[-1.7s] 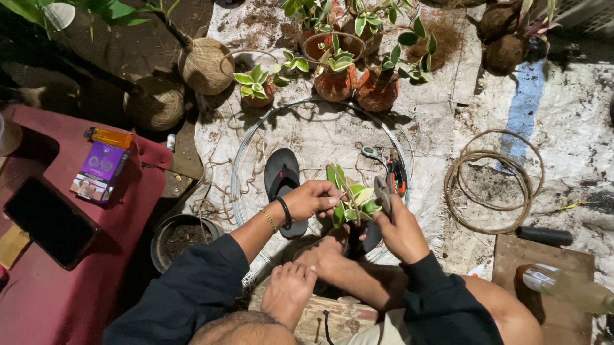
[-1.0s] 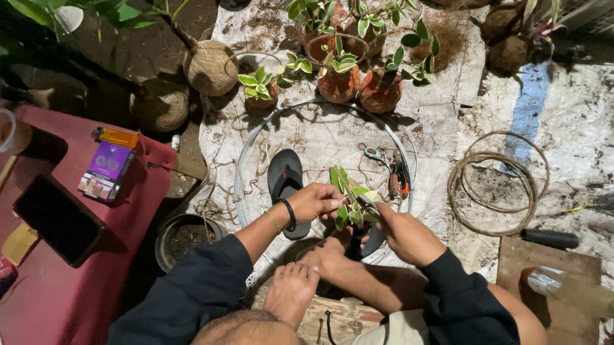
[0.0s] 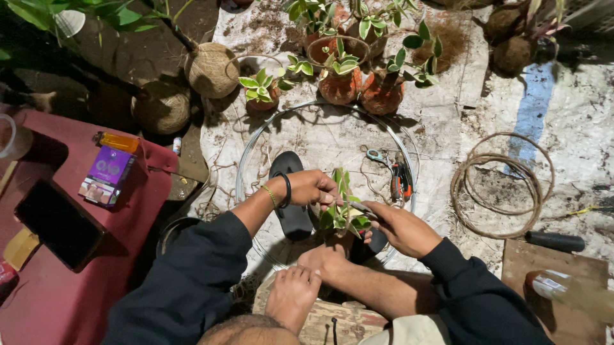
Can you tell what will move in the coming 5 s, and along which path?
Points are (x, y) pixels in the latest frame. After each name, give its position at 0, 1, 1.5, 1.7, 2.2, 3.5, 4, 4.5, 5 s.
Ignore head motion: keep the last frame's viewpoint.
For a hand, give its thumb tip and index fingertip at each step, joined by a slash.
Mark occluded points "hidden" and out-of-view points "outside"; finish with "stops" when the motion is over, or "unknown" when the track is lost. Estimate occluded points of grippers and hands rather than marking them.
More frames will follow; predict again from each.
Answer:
right hand: (372, 224)/(362, 201) (370, 225)/(361, 204) (369, 224)/(373, 214) (375, 224)/(372, 212) (379, 224)/(371, 212) (348, 213)/(350, 207) (352, 215)/(352, 209) (359, 209)/(364, 207) (365, 226)/(367, 209)

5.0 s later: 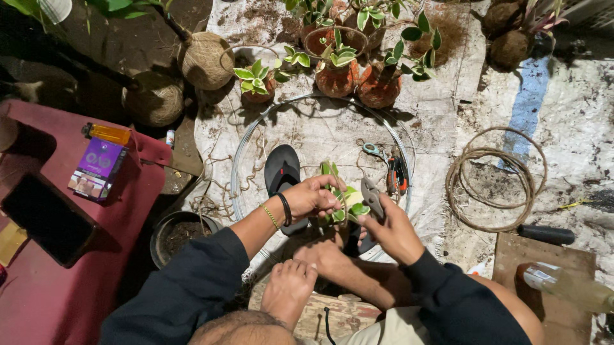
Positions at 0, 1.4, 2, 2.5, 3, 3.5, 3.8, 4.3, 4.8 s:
grey metal pliers: (372, 199) (375, 200) (362, 205) (359, 207) stops
right hand: (360, 218)/(362, 201) (388, 217)/(385, 203) (380, 221)/(375, 208) (373, 230)/(377, 215) (365, 232)/(376, 217) (374, 229)/(375, 217) (369, 230)/(370, 218) (368, 226)/(369, 215) (364, 223)/(369, 215)

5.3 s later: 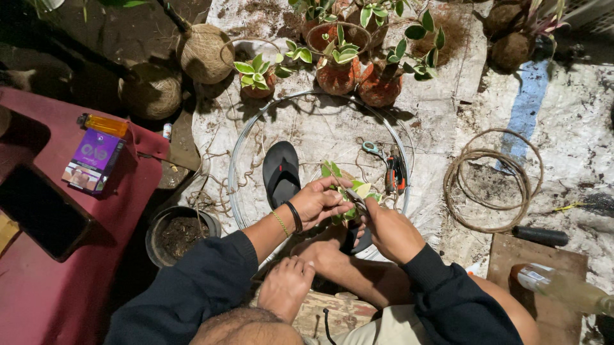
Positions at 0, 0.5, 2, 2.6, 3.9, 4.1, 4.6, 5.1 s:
variegated plant in coconut pot with wire hanger: (351, 194) (350, 194) (349, 204) (336, 201) (339, 200) (338, 199) (339, 198) (343, 193)
grey metal pliers: (358, 201) (355, 200) (382, 181) (371, 166) (359, 204) (353, 199) (354, 199) (368, 193)
left hand: (340, 198)/(349, 185) (339, 198)/(348, 185) (337, 199)/(354, 196) (337, 184)/(347, 180) (342, 167)/(344, 161) (342, 167)/(344, 161) (341, 164)/(343, 158) (355, 160)/(358, 151)
right hand: (369, 223)/(371, 210) (369, 220)/(372, 210) (374, 201)/(376, 185) (363, 184)/(363, 164) (357, 217)/(361, 212) (351, 213)/(355, 207) (351, 212)/(356, 206) (362, 209)/(364, 204)

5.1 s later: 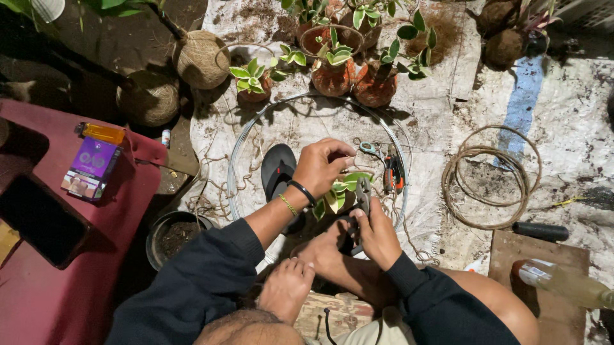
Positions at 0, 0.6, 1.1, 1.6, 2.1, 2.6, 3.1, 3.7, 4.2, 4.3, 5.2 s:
variegated plant in coconut pot with wire hanger: (339, 196) (364, 106) (364, 17) (383, 60) (402, 165) (409, 172) (407, 185) (402, 165) (387, 153) (384, 152) (330, 197)
grey metal pliers: (364, 196) (375, 186) (380, 173) (446, 150) (486, 154) (503, 153) (507, 158) (527, 146) (480, 150) (474, 150) (366, 172)
left hand: (350, 162)/(353, 154) outside (311, 246)/(306, 240) (363, 110)/(371, 104) (438, 96)/(464, 72) (439, 120)/(454, 100) (443, 120)/(457, 101) (445, 113)/(463, 94) (429, 80)/(442, 66) (426, 79)/(438, 67) (353, 168)/(359, 154)
right hand: (359, 211)/(361, 206) (368, 203)/(364, 204) (373, 189)/(371, 189) (424, 156)/(427, 153) (449, 149)/(468, 148) (451, 154)/(471, 152) (451, 158)/(476, 155) (482, 138)/(490, 142) (455, 146)/(456, 149) (447, 147)/(448, 148) (351, 188)/(354, 171)

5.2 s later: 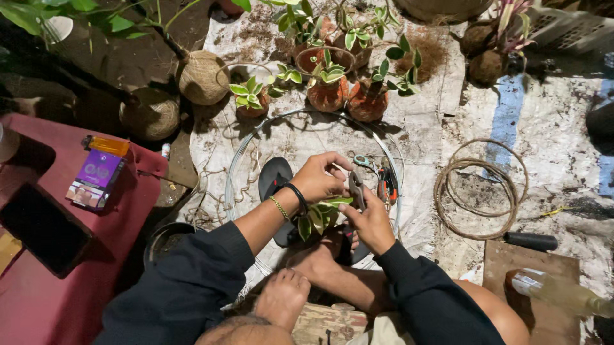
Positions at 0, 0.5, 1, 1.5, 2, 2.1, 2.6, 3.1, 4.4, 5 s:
grey metal pliers: (357, 190) (353, 192) (351, 188) (357, 185) (341, 212) (340, 211) (341, 207) (342, 204) (343, 208) (359, 191)
left hand: (343, 186)/(350, 172) (340, 183)/(344, 173) (339, 189)/(338, 175) (336, 179)/(333, 186) (334, 172)/(330, 183) (334, 172)/(330, 183) (336, 173)/(331, 182) (336, 173)/(332, 181) (335, 172)/(331, 180) (339, 181)/(333, 189)
right hand: (342, 206)/(345, 189) (341, 202)/(341, 194) (339, 203)/(338, 192) (347, 200)/(349, 188) (339, 226)/(344, 227) (338, 224)/(343, 223) (339, 223)/(346, 206) (339, 223)/(347, 206) (340, 221)/(346, 219) (345, 202)/(350, 185)

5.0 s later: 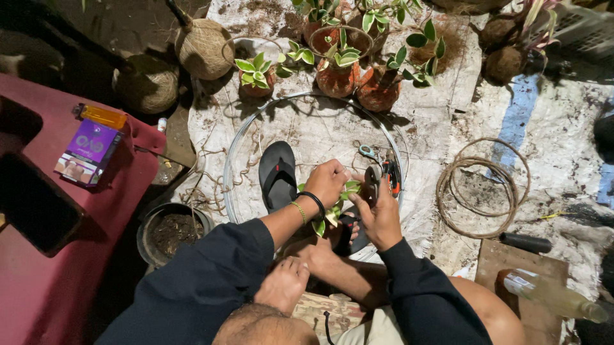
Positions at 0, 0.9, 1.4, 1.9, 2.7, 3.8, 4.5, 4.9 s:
grey metal pliers: (371, 185) (371, 185) (372, 200) (353, 205) (355, 205) hidden (358, 213) (352, 208)
left hand: (348, 173)/(341, 180) (353, 177)/(347, 182) (346, 167)/(342, 176) (349, 168)/(345, 177) (352, 172)/(347, 181) (363, 186)/(356, 190) (357, 176)/(349, 182) (355, 176)/(347, 183)
right hand: (355, 196)/(362, 178) (351, 198)/(361, 186) (361, 209)/(368, 207) (350, 219)/(361, 216) (350, 221)/(361, 217) (378, 225)/(383, 224) (354, 227)/(361, 222) (348, 220)/(355, 211)

